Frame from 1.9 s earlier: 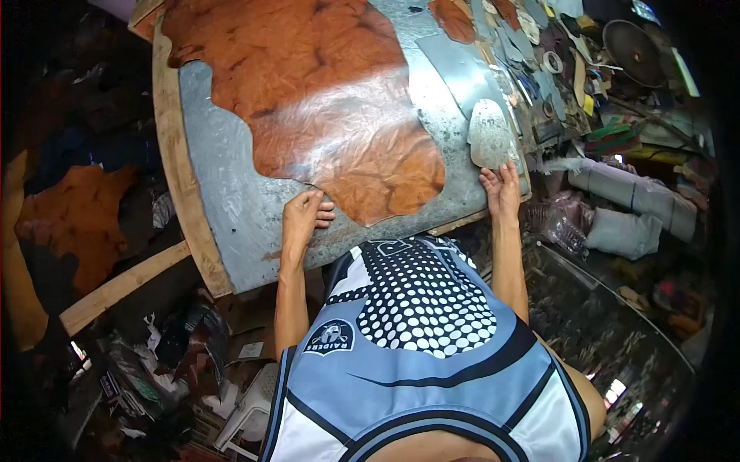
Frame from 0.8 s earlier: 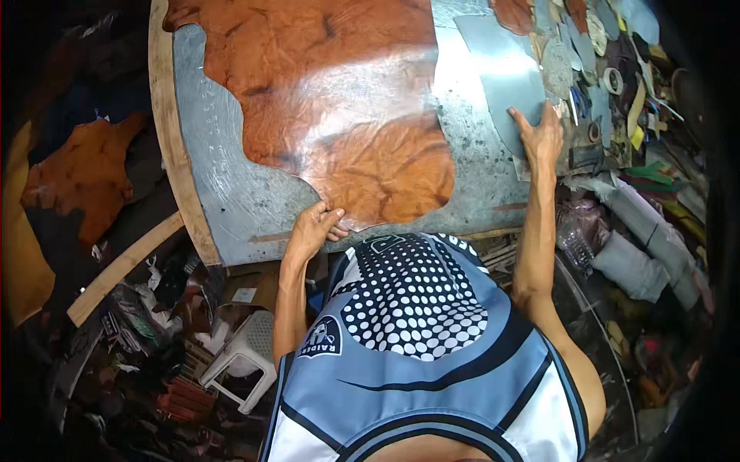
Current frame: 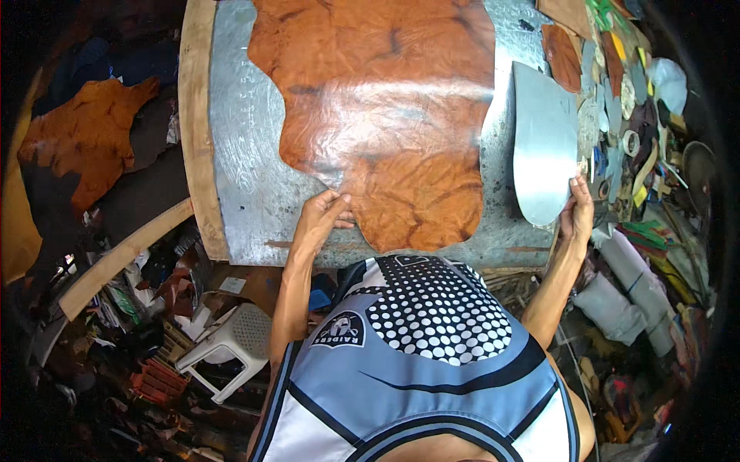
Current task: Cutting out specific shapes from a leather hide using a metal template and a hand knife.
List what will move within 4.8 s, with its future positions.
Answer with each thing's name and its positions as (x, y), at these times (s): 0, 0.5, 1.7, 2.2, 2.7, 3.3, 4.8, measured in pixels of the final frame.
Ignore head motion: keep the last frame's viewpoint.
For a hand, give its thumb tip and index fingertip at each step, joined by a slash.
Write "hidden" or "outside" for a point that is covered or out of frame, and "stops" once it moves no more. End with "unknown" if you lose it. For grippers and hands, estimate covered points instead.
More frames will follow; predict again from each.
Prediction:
brown leather hide: (382, 104) (384, 96) (433, 71) stops
large rounded metal template: (545, 141) (494, 183) (376, 133) (383, 137) (377, 139) (373, 140) (385, 146)
left hand: (347, 193)/(351, 197) (368, 194)/(371, 202) (306, 165)/(308, 155) unknown
right hand: (573, 181)/(572, 169) (513, 227)/(515, 208) (420, 214)/(429, 199) (387, 222)/(408, 201) (397, 227)/(417, 206) (398, 224)/(423, 203) (481, 268)/(479, 258)

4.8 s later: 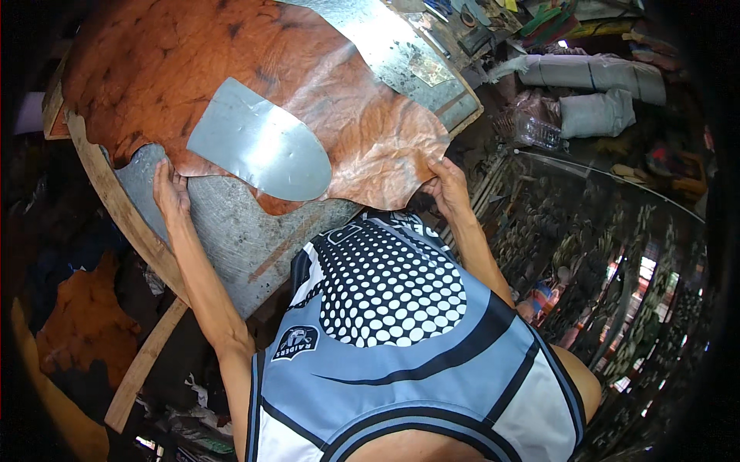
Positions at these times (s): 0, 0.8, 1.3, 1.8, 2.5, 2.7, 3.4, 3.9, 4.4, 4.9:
brown leather hide: (260, 72) (265, 69) (213, 68) (195, 71) (228, 108) (221, 107) (203, 70) (203, 70) (203, 70) (207, 63)
large rounded metal template: (260, 141) (260, 141) (260, 141) (250, 128) (284, 104) (280, 100) (237, 147) (237, 152) (218, 72) (226, 143)
left hand: (164, 160)/(161, 158) (211, 156)/(209, 150) (252, 166)/(256, 160) (274, 169)/(278, 156) (277, 192)/(281, 199) (266, 201)/(271, 207) (258, 212)/(255, 223) (209, 162)/(180, 154) (182, 165)/(168, 155) (185, 156)/(176, 155)
right hand: (432, 160)/(423, 155) (432, 161)/(425, 154) (372, 153)/(374, 132) (328, 140)/(324, 136) (349, 138)/(346, 125) (348, 128)/(346, 111) (305, 159)/(294, 120) (307, 158)/(294, 122) (312, 109)/(294, 90) (296, 185)/(278, 175)

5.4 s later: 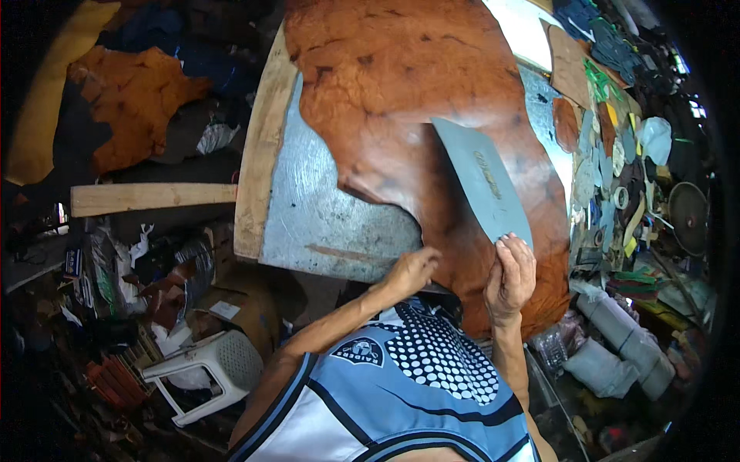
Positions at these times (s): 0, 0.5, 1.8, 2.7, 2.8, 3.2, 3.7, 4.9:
brown leather hide: (422, 115) (420, 143) (440, 149) (452, 132) (453, 161) stops
large rounded metal template: (486, 182) (473, 197) (362, 156) (388, 166) (389, 167) (390, 166) (385, 171) (391, 167)
left hand: (435, 261)/(437, 252) (388, 235)/(381, 212) (316, 146)/(292, 118) (344, 136)/(336, 115) (347, 153)/(338, 126) (351, 157)/(341, 124) (351, 159)/(341, 123) (339, 161)/(333, 128)
right hand: (499, 258)/(498, 244) (475, 242)/(492, 218) (524, 187)/(538, 178) (560, 230)/(565, 229) (551, 225)/(561, 218) (405, 248)/(432, 209) (407, 248)/(429, 215) (396, 248)/(427, 218)

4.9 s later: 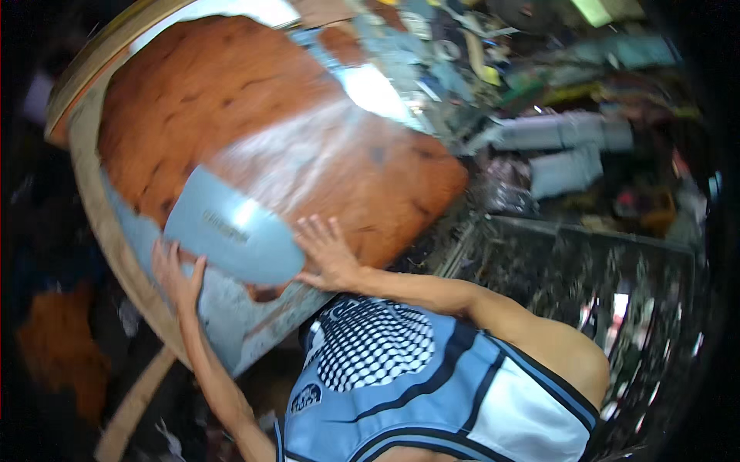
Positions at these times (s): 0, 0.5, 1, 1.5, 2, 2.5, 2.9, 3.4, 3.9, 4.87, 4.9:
hand knife: hidden hidden (431, 110) (308, 210) (180, 235) (181, 234) (185, 241) (216, 258) (250, 279) (293, 281) (294, 280)
left hand: (202, 258)/(175, 241) (204, 265)/(176, 244) (196, 270)/(166, 250) (213, 227)/(198, 227) (209, 190)/(196, 191) (206, 182)/(194, 184) (212, 195)/(202, 199) (211, 236)/(208, 226) unknown
right hand: (298, 278)/(297, 234) (435, 129)/(435, 120) (429, 120)/(424, 108) (312, 215)/(300, 196) (183, 244)/(180, 234) (185, 240)/(182, 230) (189, 245)/(189, 237) (224, 264)/(219, 253) (264, 283)/(256, 272) (303, 282)/(292, 276) (306, 281)/(294, 274)

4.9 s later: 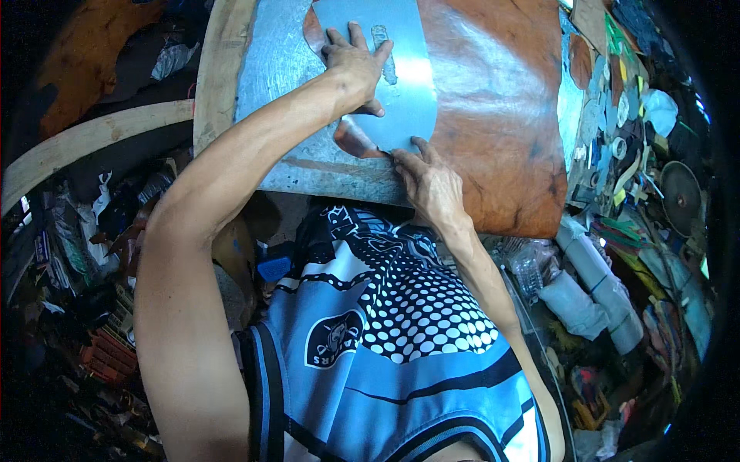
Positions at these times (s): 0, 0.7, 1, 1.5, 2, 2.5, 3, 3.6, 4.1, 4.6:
hand knife: (393, 156) (419, 162) (429, 157) (436, 144) (395, 67) outside outside outside outside (433, 0)
left hand: (375, 111)/(389, 41) (373, 114)/(387, 44) (372, 113)/(386, 46) (371, 115)/(385, 47) (373, 109)/(382, 47) (380, 103)/(371, 39) (380, 106)/(372, 42) (376, 106)/(373, 41) (372, 106)/(367, 41) (369, 107)/(364, 42)
right hand: (404, 167)/(398, 152) (435, 168)/(425, 157) (449, 162)/(428, 152) (458, 150)/(437, 141) (462, 125)/(442, 122) outside (350, 1)/outside outside outside (439, 4)/outside

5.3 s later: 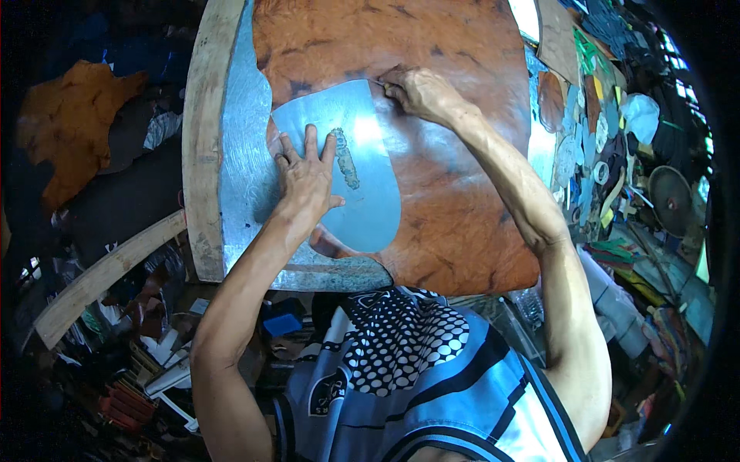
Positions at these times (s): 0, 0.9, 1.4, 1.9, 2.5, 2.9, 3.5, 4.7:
hand knife: (384, 84) (392, 160) (399, 243) (371, 276) (408, 221) (391, 231) (399, 230) (395, 258)
left hand: (338, 203)/(327, 135) (341, 202)/(332, 130) (341, 200)/(332, 125) (339, 196)/(333, 121) (339, 219)/(322, 167) (346, 223)/(330, 179) (286, 130)/(255, 111) (358, 252)/(360, 239)
right hand: (390, 90)/(385, 80) (397, 172)/(396, 163) (397, 245)/(402, 234) (378, 261)/(383, 254) (400, 221)/(403, 208) (378, 203)/(379, 209) (387, 206)/(385, 205) (398, 265)/(392, 246)

